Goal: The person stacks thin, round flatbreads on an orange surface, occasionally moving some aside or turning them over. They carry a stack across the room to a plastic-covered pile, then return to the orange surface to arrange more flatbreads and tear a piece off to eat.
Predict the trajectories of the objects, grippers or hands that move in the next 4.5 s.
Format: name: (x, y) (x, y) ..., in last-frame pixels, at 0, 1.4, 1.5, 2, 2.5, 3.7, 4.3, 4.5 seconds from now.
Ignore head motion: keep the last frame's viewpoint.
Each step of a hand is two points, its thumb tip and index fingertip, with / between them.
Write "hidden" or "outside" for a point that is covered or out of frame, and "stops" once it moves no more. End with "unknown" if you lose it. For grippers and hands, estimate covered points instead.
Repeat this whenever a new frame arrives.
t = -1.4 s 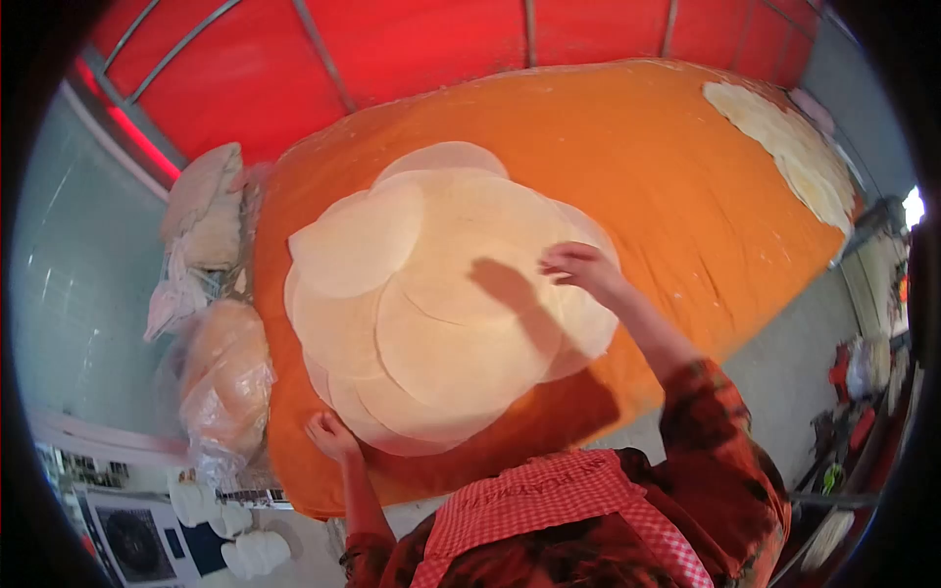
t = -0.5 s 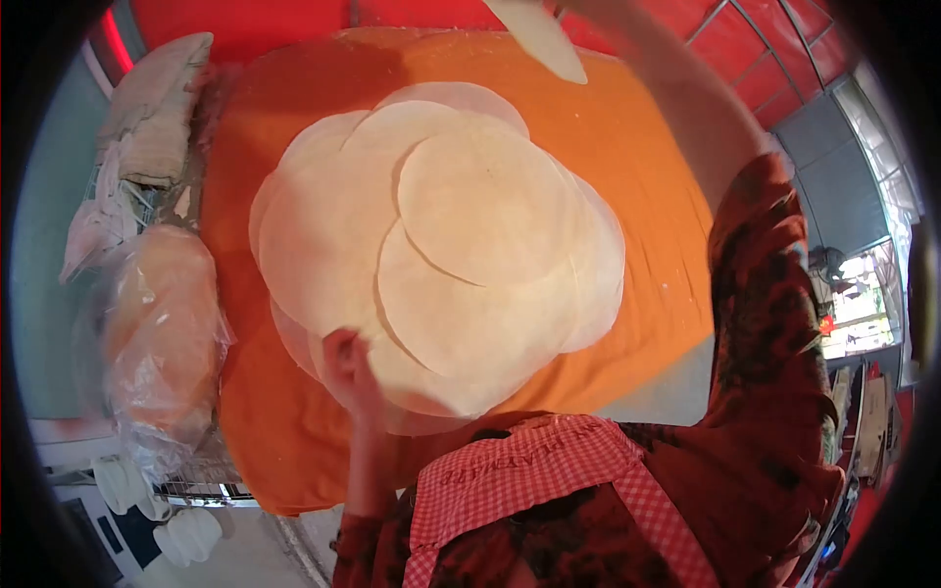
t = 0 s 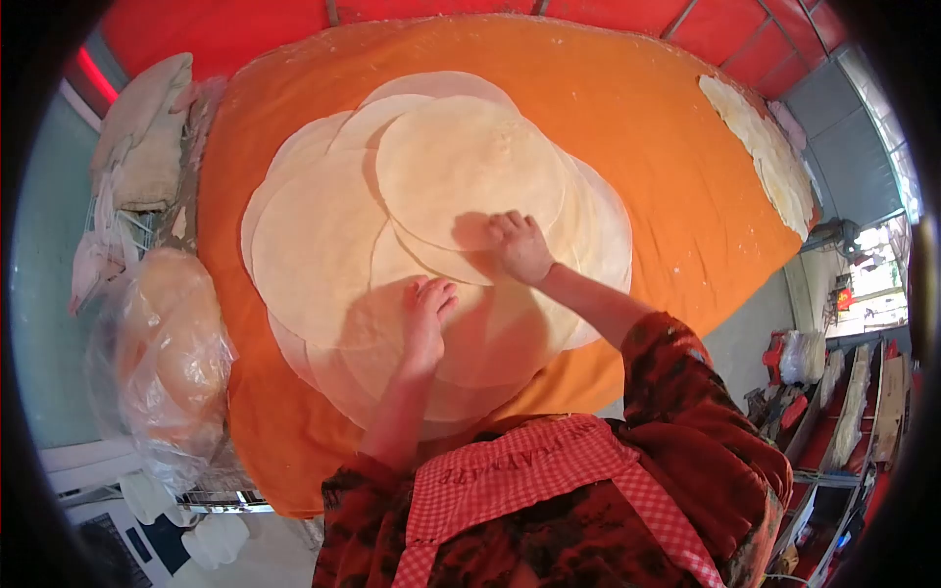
stack of thin round flatbreads: (469, 171) (531, 306) (504, 317) (503, 342) (527, 309) (285, 292) (297, 286) (307, 283)
left hand: (438, 285)/(429, 278) (414, 369)/(393, 358) (415, 366)/(398, 358) (426, 367)/(423, 358) (415, 358)/(431, 348) (283, 326)/(278, 322) (273, 316)/(287, 309) (255, 313)/(280, 302)
right hand: (499, 241)/(492, 229) (531, 314)/(513, 305) (513, 347)/(503, 340) (505, 363)/(501, 351) (491, 375)/(488, 349) (357, 321)/(354, 317) (331, 335)/(324, 315) (346, 273)/(336, 266)

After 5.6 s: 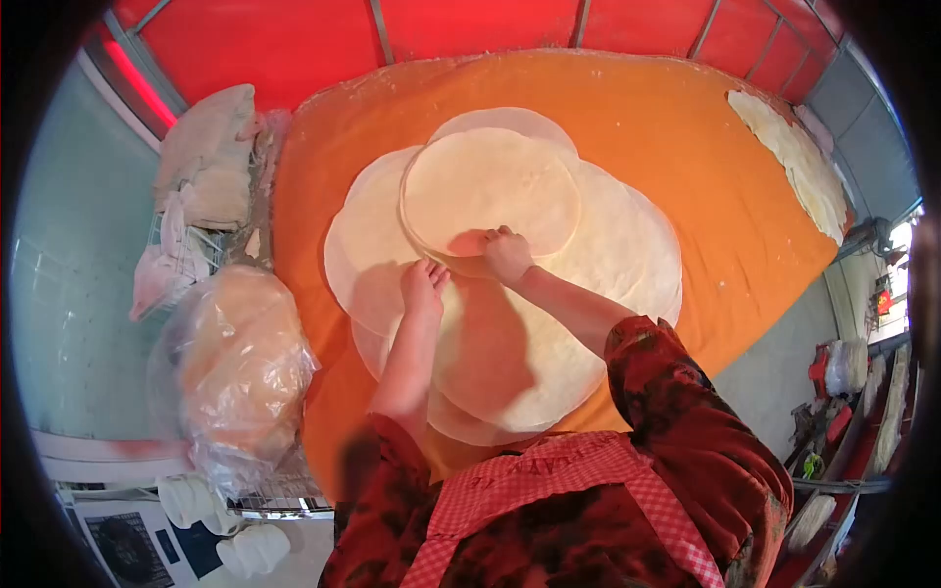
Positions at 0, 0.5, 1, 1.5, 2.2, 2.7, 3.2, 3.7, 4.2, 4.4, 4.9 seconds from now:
stack of thin round flatbreads: (491, 194) (488, 185) (526, 317) (586, 227) (604, 139) (588, 230) (580, 230) (559, 275) (523, 345) stops
left hand: (424, 258)/(429, 260) (420, 228)/(441, 231) (486, 321)/(519, 316) (506, 289)/(512, 290) (521, 288)/(526, 289) (523, 280)/(529, 280) (534, 267)/(533, 266) (441, 373)/(421, 364) (457, 400)/(453, 391) (467, 401)/(458, 390) (471, 397)/(468, 378)
right hand: (493, 255)/(491, 248) (495, 232)/(493, 226) (577, 383)/(560, 375) (598, 266)/(589, 258) (682, 150)/(657, 135) (591, 294)/(586, 286) (580, 294)/(577, 271) (591, 348)/(572, 339) (520, 412)/(516, 404) (512, 420)/(511, 410) (636, 355)/(599, 348)

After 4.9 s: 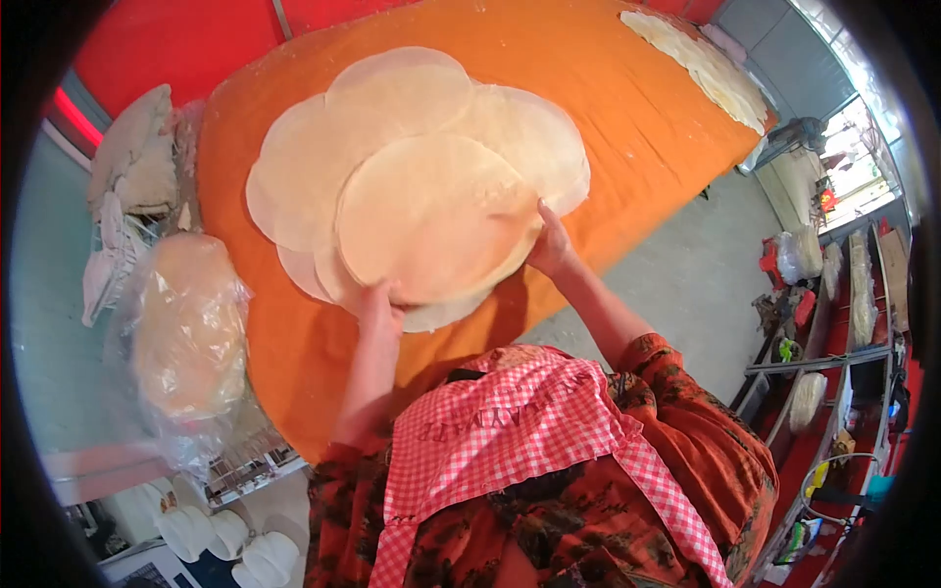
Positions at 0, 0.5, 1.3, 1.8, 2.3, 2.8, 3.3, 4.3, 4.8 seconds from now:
stack of thin round flatbreads: (437, 218) (429, 225) (413, 151) (447, 223) (453, 222) (495, 201) (660, 117) (643, 137) (634, 137)
left hand: (395, 278)/(390, 264) (391, 278)/(383, 272) (324, 265)/(347, 257) (388, 263)/(373, 259) (383, 275)/(370, 272) (400, 233)/(403, 232) (633, 127)/(619, 120) (611, 152)/(607, 151) (615, 153)/(602, 150)
right hand: (544, 199)/(507, 206) (509, 212)/(517, 217) (434, 112)/(415, 99) (523, 173)/(524, 179) (536, 198)/(531, 202) (560, 174)/(564, 152) (697, 108)/(693, 101) (684, 139)/(681, 145) (669, 142)/(674, 145)

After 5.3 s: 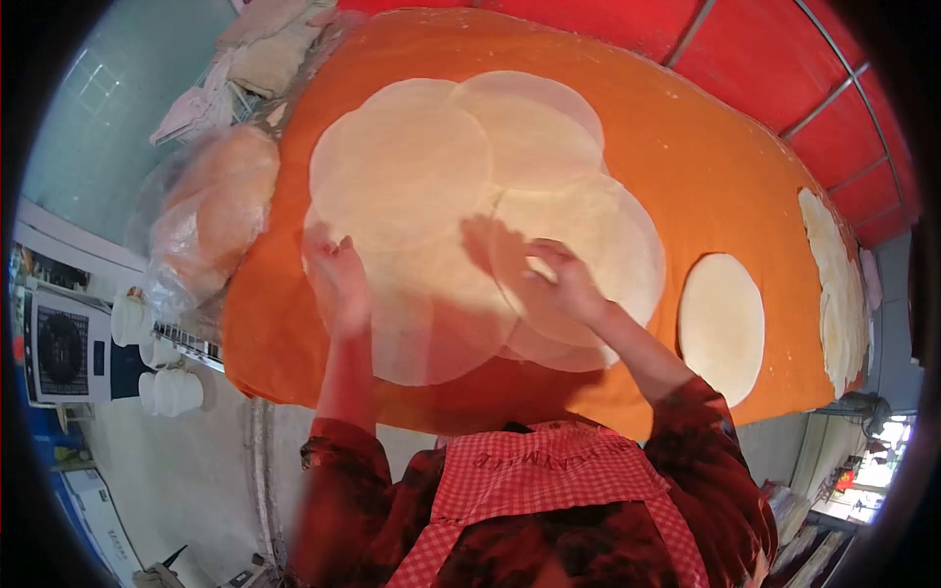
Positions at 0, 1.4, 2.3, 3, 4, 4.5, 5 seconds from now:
stack of thin round flatbreads: (400, 165) outside (514, 116) (590, 251) (439, 231) (392, 290) (370, 263)
left hand: (351, 245)/(334, 236) (450, 172)/(454, 172) (460, 152)/(464, 150) (511, 298)/(506, 289) (328, 332)/(316, 323) (333, 337)/(336, 337) (335, 300)/(370, 308)
right hand: (530, 273)/(529, 253) outside (524, 162)/(529, 150) (578, 324)/(577, 312) (460, 316)/(436, 297) (377, 362)/(381, 351) (388, 340)/(383, 328)

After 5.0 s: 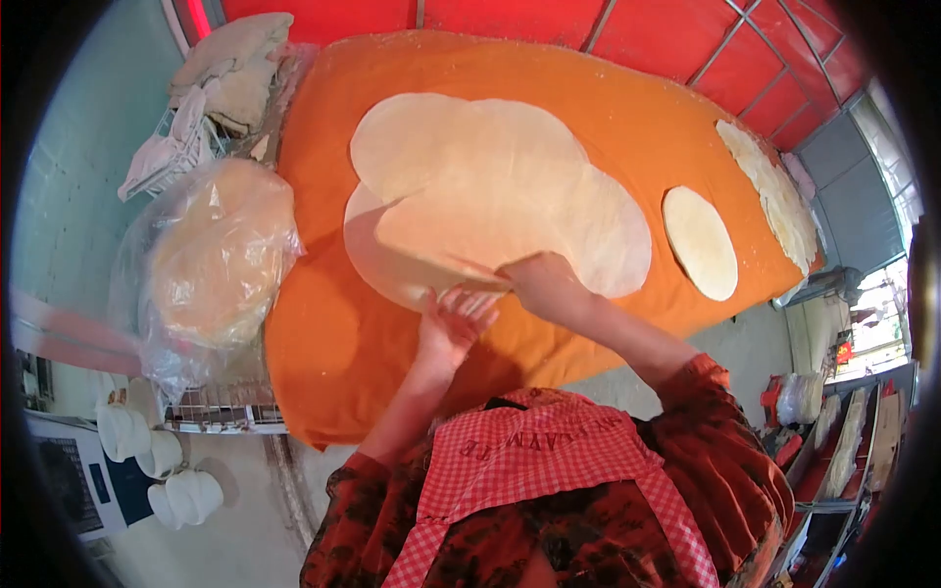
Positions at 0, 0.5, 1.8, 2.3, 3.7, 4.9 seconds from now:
stack of thin round flatbreads: (470, 235) (440, 77) (453, 197) (534, 120) (594, 221) (545, 220)
left hand: (431, 286)/(465, 284) (391, 149)/(391, 146) (405, 207)/(425, 210) (457, 178)/(459, 181) (531, 249)/(526, 247) (559, 198)/(577, 200)
right hand: (519, 290)/(508, 284) (490, 149)/(478, 140) (492, 236)/(482, 228) (545, 179)/(538, 170) (604, 277)/(600, 264) (608, 290)/(598, 270)

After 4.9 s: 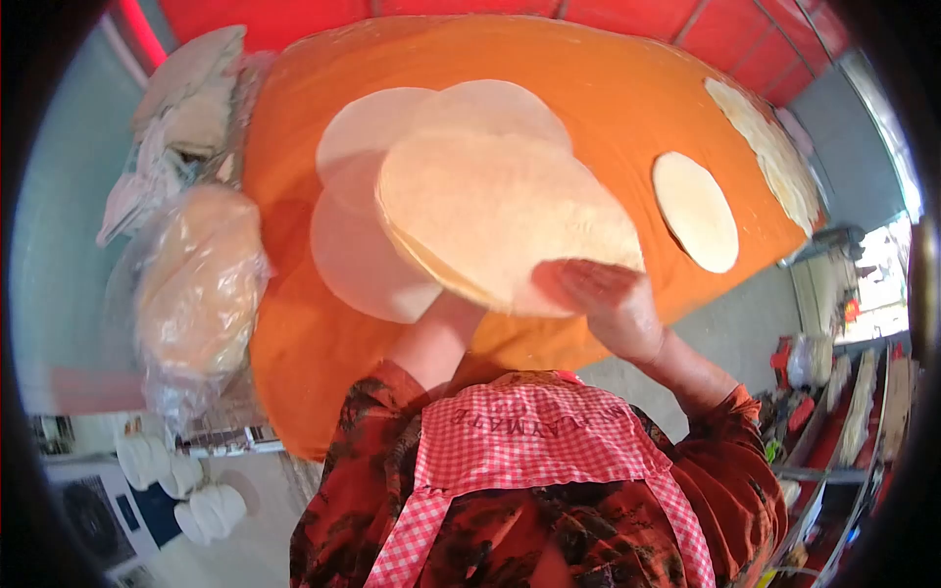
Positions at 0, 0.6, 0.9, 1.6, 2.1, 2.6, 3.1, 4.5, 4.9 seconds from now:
stack of thin round flatbreads: (504, 220) (406, 224) (401, 227) (388, 210) (405, 142) (406, 138) (431, 143) (504, 129) (512, 122)
left hand: (518, 193)/(542, 190) (357, 319)/(350, 314) (360, 306)/(372, 298) (364, 192)/(379, 182) (351, 212)/(352, 214) (349, 189)/(362, 193) (360, 199)/(386, 195) (436, 146)/(443, 157) (436, 138)/(435, 155)
right hand: (581, 295)/(568, 273) (443, 289)/(437, 281) (431, 305)/(421, 285) (477, 263)/(452, 246) (418, 198)/(418, 196) (410, 201)/(405, 189) (442, 191)/(440, 187) (489, 184)/(489, 170) (507, 158)/(501, 153)

